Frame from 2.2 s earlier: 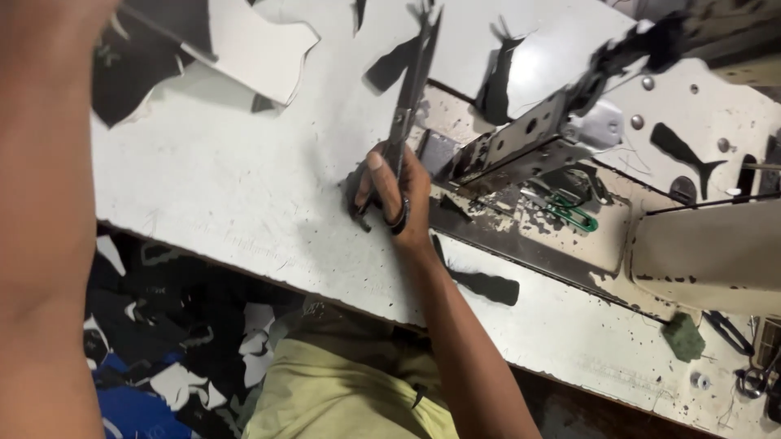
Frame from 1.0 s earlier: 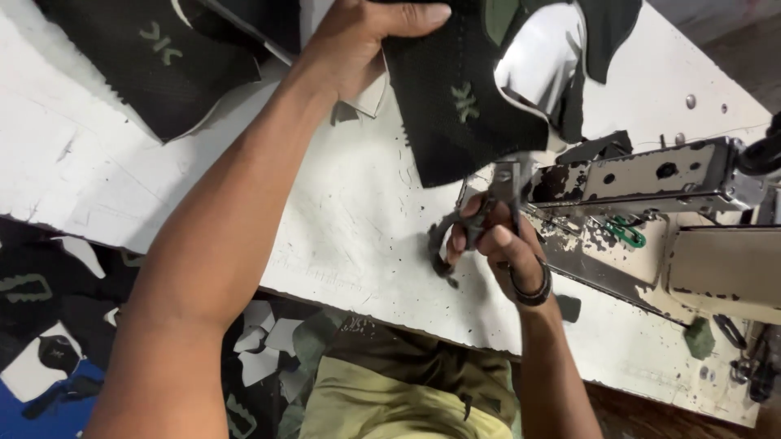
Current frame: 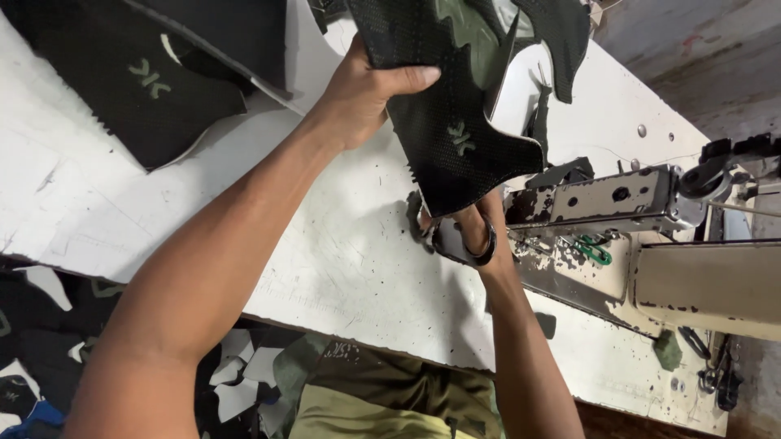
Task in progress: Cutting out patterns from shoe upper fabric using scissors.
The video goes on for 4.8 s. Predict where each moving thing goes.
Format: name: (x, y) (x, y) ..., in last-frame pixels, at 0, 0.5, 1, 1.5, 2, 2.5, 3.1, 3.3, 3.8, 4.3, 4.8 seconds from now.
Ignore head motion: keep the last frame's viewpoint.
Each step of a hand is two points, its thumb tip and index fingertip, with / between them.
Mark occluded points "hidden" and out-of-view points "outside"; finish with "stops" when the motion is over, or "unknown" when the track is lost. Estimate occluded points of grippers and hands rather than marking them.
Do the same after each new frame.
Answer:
large metal scissors: (470, 219) (473, 216) (473, 145) (472, 162) (460, 159) (454, 158) (454, 169) (451, 169) (446, 159) (448, 160) (456, 160)
black knit shoe upper with green trim: (458, 67) (461, 63) (460, 68) (448, 89) (438, 102) (431, 103) (428, 105) (430, 103) (422, 94) (428, 98) (433, 100)
left hand: (432, 81)/(431, 43) (432, 85)/(433, 60) (417, 83)/(423, 55) (399, 89)/(414, 47) (408, 91)/(409, 33) (404, 81)/(396, 19) (402, 101)/(404, 40) (402, 106)/(409, 48) (404, 79)/(395, 21) (405, 81)/(389, 38) (416, 87)/(411, 43)
right hand: (462, 188)/(437, 190) (465, 179)/(448, 191) (454, 193)/(449, 203) (492, 214)/(442, 190) (472, 213)/(434, 190) (452, 197)/(431, 202) (457, 216)/(430, 212) (443, 212)/(428, 213) (447, 211)/(427, 202) (442, 198)/(435, 197) (444, 194)/(436, 194)

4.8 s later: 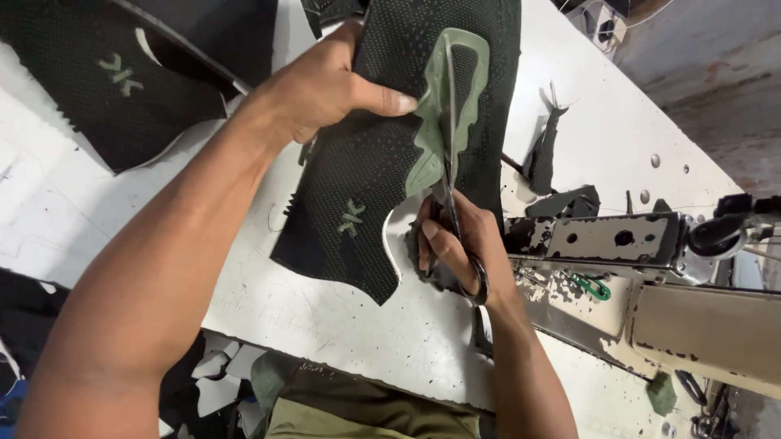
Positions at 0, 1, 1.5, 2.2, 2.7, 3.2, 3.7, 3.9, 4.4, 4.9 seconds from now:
large metal scissors: (447, 189) (464, 214) (460, 194) (464, 187) (464, 169) (446, 146) (459, 141) (467, 132) (455, 156) (453, 158)
black knit shoe upper with green trim: (427, 122) (448, 123) (442, 112) (449, 116) (449, 111) (432, 99) (443, 108) (448, 104) (442, 115) (438, 116)
left hand: (408, 107)/(408, 57) (434, 128)/(438, 112) (425, 113)/(419, 89) (424, 117)/(409, 42) (426, 109)/(407, 47) (406, 94)/(401, 35) (429, 95)/(422, 26) (438, 100)/(442, 60) (427, 110)/(433, 83) (421, 105)/(404, 87)
right hand: (430, 227)/(424, 223) (435, 235)/(425, 218) (430, 238)/(430, 229) (429, 236)/(428, 219) (427, 226)/(425, 200) (422, 208)/(415, 187) (423, 213)/(422, 187) (426, 216)/(433, 203) (428, 222)/(425, 191) (438, 227)/(435, 170)

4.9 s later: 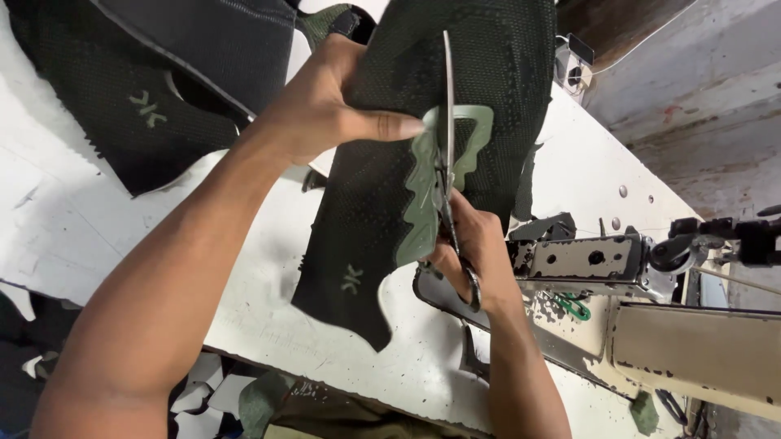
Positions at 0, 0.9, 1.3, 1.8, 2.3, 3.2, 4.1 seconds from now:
large metal scissors: (443, 183) (442, 166) (458, 122) (453, 122) (470, 211) (438, 138) (429, 159)
black knit shoe upper with green trim: (430, 146) (427, 147) (453, 152) (463, 153) (522, 135) (478, 157) (471, 174)
left hand: (414, 136)/(399, 121) (409, 130)/(407, 101) (425, 135)/(427, 92) (412, 122)/(415, 72) (406, 110)/(414, 85) (389, 143)/(404, 95) (408, 149)/(416, 115)
right hand: (430, 244)/(426, 195) (440, 230)/(437, 198) (440, 207)/(428, 209) (411, 211)/(406, 209) (446, 217)/(437, 211) (419, 223)/(418, 228) (440, 234)/(432, 239)

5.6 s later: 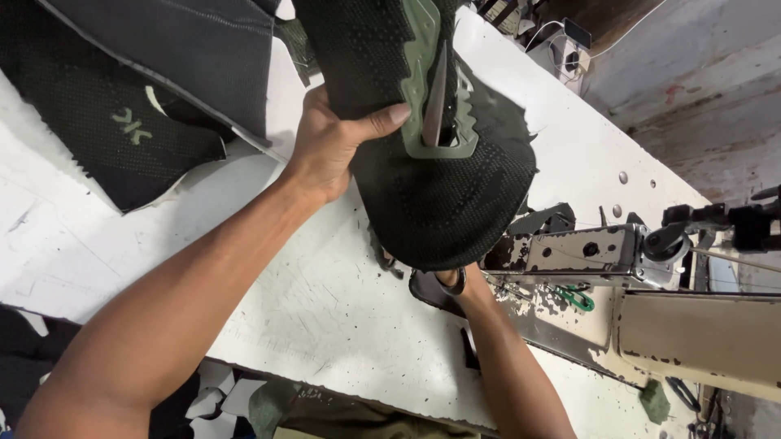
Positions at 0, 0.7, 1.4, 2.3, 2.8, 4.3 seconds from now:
large metal scissors: (432, 137) (436, 146) (434, 147) (441, 164) (437, 162) (427, 149)
black knit shoe upper with green trim: (421, 128) (422, 135) (421, 130) (420, 140) (415, 142) (401, 139)
left hand: (402, 119)/(395, 104) (404, 127)/(400, 112) (396, 116)/(394, 103) (404, 129)/(405, 107) (393, 103)/(394, 84) (371, 89)/(372, 65)
right hand: (429, 241)/(425, 245) (422, 243)/(419, 242) (427, 240)/(426, 223) (447, 233)/(443, 218) (445, 236)/(441, 221) (454, 229)/(455, 206)

